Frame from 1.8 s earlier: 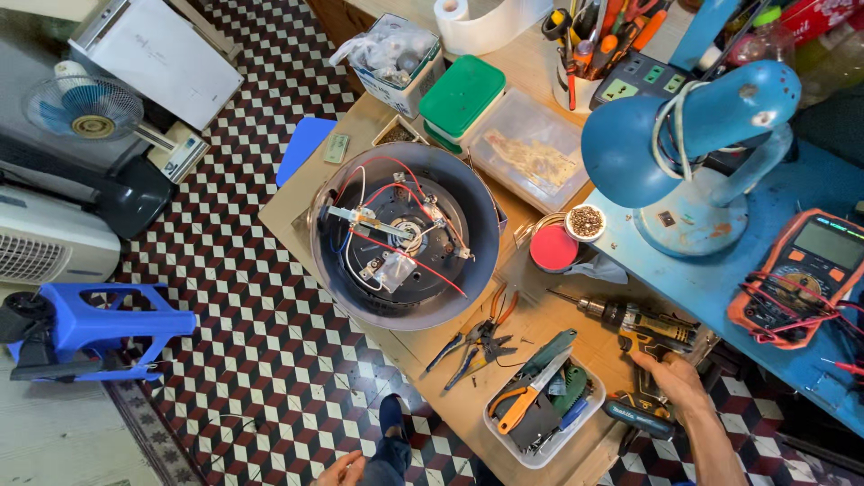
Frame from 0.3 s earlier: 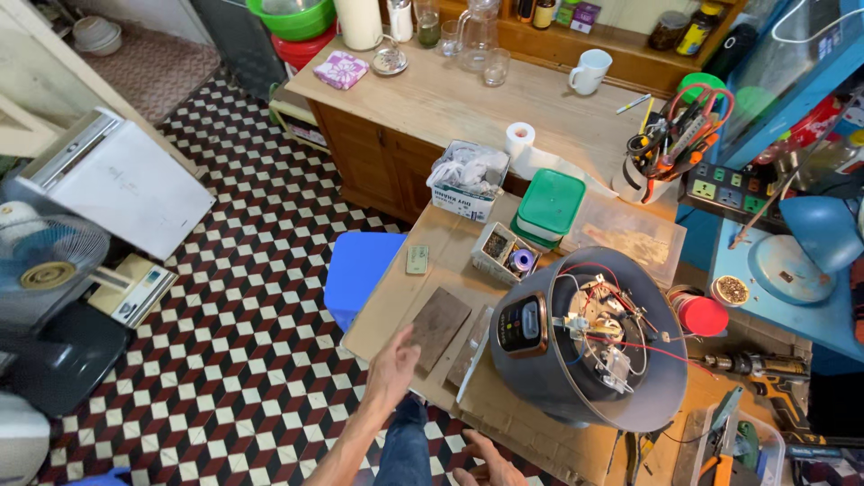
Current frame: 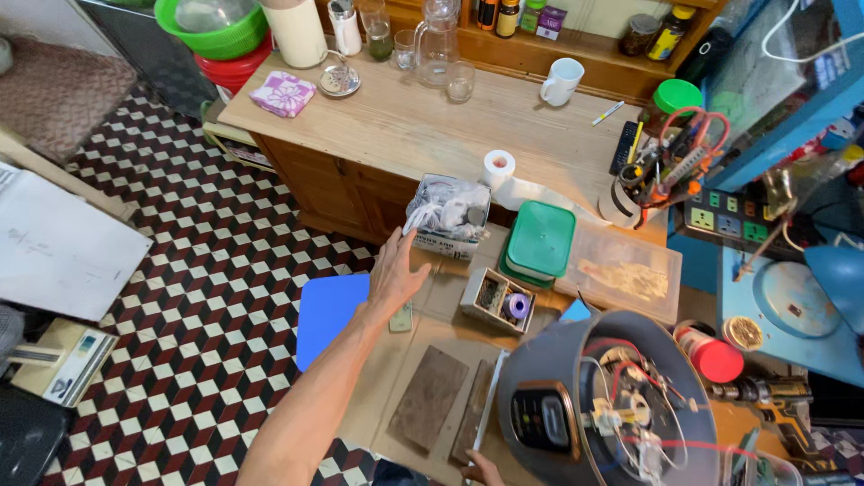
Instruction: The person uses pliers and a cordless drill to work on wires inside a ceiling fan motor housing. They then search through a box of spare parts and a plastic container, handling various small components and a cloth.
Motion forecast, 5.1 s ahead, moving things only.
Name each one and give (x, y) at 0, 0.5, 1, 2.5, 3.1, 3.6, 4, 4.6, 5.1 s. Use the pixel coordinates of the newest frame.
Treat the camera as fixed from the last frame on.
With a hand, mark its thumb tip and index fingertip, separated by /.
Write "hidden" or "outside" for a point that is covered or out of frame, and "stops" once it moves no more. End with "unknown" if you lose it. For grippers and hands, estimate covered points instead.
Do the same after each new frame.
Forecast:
crumpled clear plastic bag of dark parts: (447, 207) (447, 207) (448, 202) (463, 216) (464, 204) (461, 172) (449, 299) (473, 345) (471, 345)
left hand: (431, 265)/(413, 221) (453, 238)/(456, 214) (444, 222)/(439, 220) (458, 249)/(468, 223) (462, 213)/(459, 198) (448, 195)/(442, 182) (437, 322)/(433, 310) (484, 390)/(494, 346) (445, 280)/(442, 276)
right hand: (448, 462)/(466, 427) (454, 329)/(470, 317) (471, 267)/(481, 264) (439, 338)/(458, 322) (440, 356)/(456, 338) (437, 357)/(453, 343) (447, 413)/(462, 407) (470, 412)/(500, 405) (446, 384)/(463, 361)

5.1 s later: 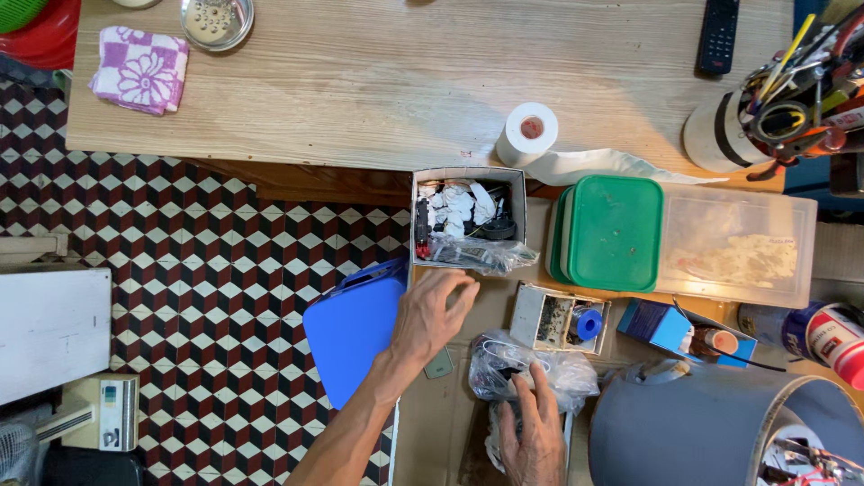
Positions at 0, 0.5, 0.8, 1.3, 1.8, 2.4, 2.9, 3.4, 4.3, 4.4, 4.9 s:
small cardboard box of spare parts: (467, 217) (466, 220) (464, 255) (468, 275) stops
crumpled clear plastic bag of dark parts: (531, 374) (530, 375) (531, 380) (528, 393) stops
long clear plastic bag with circuit board: (481, 254) (489, 258) (519, 275) (498, 280) (503, 272) (490, 327) (575, 372) (633, 253) stops
bunch of white tissue with red and black parts: (450, 212) (450, 212) (450, 261) (453, 284) (457, 289) (463, 297) stops
left hand: (475, 292)/(466, 279) (465, 278)/(464, 248) (511, 307)/(496, 289) (454, 296)/(463, 266) (472, 300)/(452, 294) (465, 293)/(473, 268) (451, 312)/(450, 304) (488, 309)/(473, 283) (479, 302)/(467, 286) (470, 301)/(459, 280) (458, 272)/(446, 248)
right hand: (505, 408)/(519, 377) (500, 403)/(509, 369) (496, 401)/(505, 371) (507, 288)/(525, 243) (514, 284)/(530, 262) (492, 358)/(509, 324) (581, 407)/(606, 386) (643, 291)/(658, 277) (530, 369)/(529, 348) (527, 367)/(525, 346) (504, 373)/(500, 357)

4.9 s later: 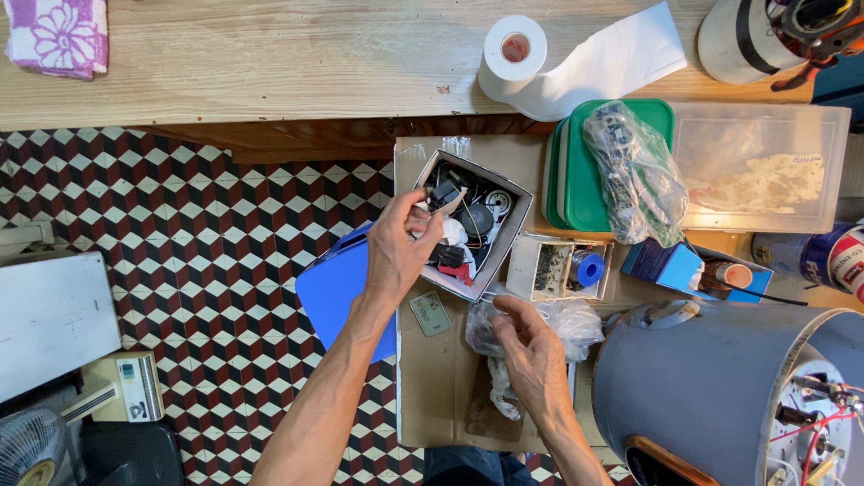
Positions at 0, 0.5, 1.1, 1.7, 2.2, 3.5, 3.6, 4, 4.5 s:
small cardboard box of spare parts: (466, 224) (466, 224) (466, 224) (460, 222) (377, 289) outside (832, 476) outside outside
bunch of white tissue with red and black parts: (451, 251) (451, 249) (457, 212) (441, 240) (377, 307) outside outside outside outside
left hand: (442, 218)/(427, 194) (457, 274)/(463, 242) (468, 211)/(452, 195) (412, 234)/(412, 203) (329, 325)/(329, 322) outside/(732, 468) outside/(752, 451) outside/(853, 409) (860, 435)/(821, 386)
right hand: (499, 321)/(495, 304) (489, 336)/(490, 317) (492, 334)/(493, 316) (477, 279)/(485, 280) (451, 342)/(455, 349) outside outside outside outside

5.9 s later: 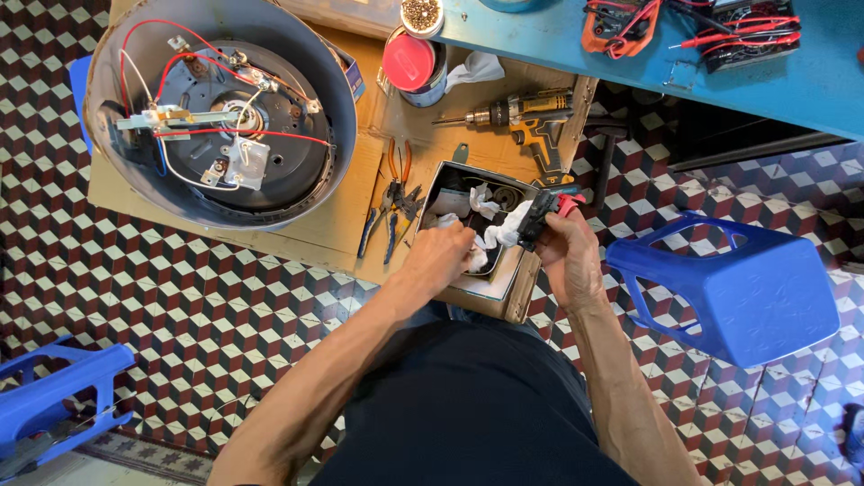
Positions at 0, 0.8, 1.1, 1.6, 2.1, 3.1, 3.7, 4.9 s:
bunch of white tissue with red and black parts: (535, 219) (506, 203) (523, 215) (514, 224) (490, 224) (353, 262) (337, 277) (478, 257)
left hand: (471, 253)/(468, 245) (489, 209)/(491, 195) (426, 227)/(435, 207) (439, 222)/(462, 211) (459, 209)/(484, 201) (307, 233)/(339, 240) (294, 251)/(324, 255) (481, 248)/(477, 217)
right hand: (554, 218)/(542, 201) (502, 189)/(501, 174) (533, 195)/(536, 176) (535, 210)/(516, 198) (487, 220)/(487, 213) (441, 247)/(432, 225) (479, 240)/(483, 228) (494, 243)/(486, 232)

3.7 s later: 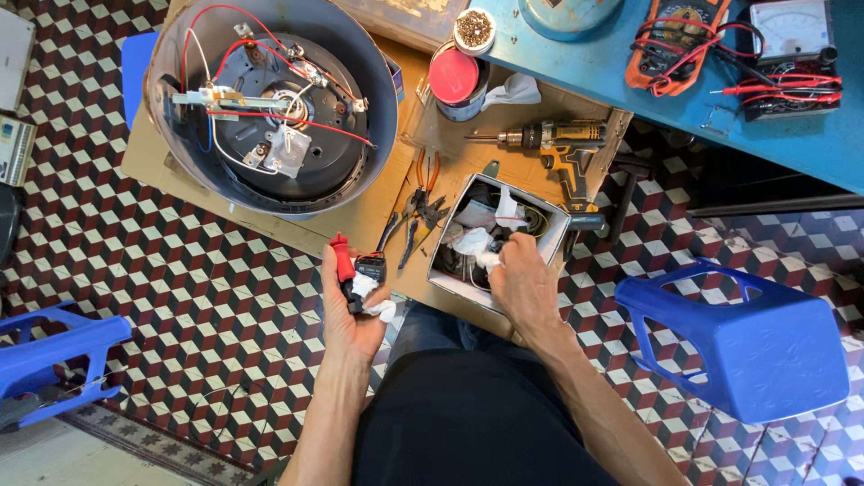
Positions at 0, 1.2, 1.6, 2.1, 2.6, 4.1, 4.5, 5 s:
bunch of white tissue with red and black parts: (359, 279) (499, 278) (495, 271) (467, 276) (458, 303) (398, 319) (402, 315) (417, 330)
small black electrical component: hidden hidden hidden hidden hidden (500, 265) (515, 279) (495, 292)
left hand: (322, 249)/(349, 257) (506, 270)/(503, 239) (503, 258)/(502, 241) (470, 257)/(466, 250) (450, 283)/(456, 265) (377, 304)/(396, 296) (382, 299)/(400, 290) (398, 310)/(415, 305)
right hand: (499, 262)/(505, 250) (516, 267)/(508, 255) (532, 248)/(496, 236) (523, 235)/(524, 222) (514, 238)/(521, 231) (539, 258)/(568, 252) (548, 257)/(556, 249) (530, 289)/(556, 247)

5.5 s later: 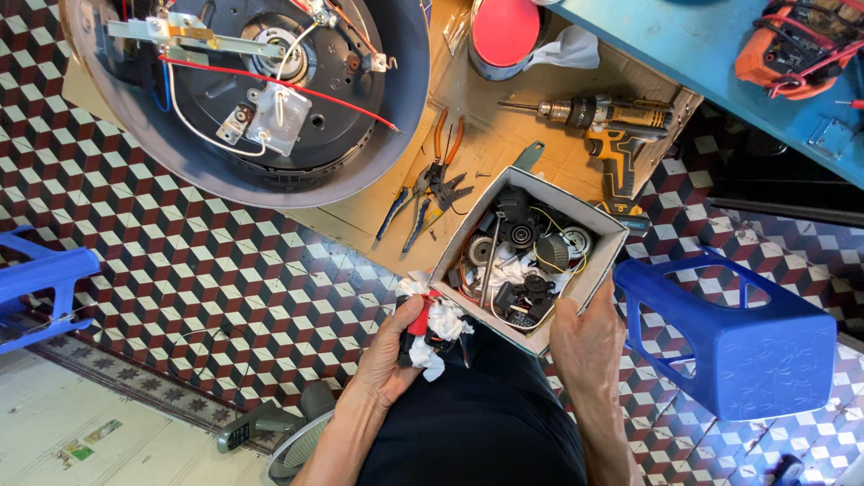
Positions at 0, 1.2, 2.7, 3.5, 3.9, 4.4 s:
bunch of white tissue with red and black parts: (431, 323) (429, 303) (414, 312) stops
small black electrical component: (522, 300) (510, 282) (510, 258) (529, 245) (484, 251) hidden
left hand: (415, 298)/(437, 291) (425, 280)/(440, 269) (390, 294)/(412, 286) (385, 295)/(408, 282) (390, 293)/(414, 281) (384, 297)/(405, 276)
right hand: (570, 300)/(592, 265) (561, 303)/(599, 276) (506, 278)/(514, 248) (528, 261)/(541, 230) (483, 278)/(498, 242) (548, 251)/(565, 241)

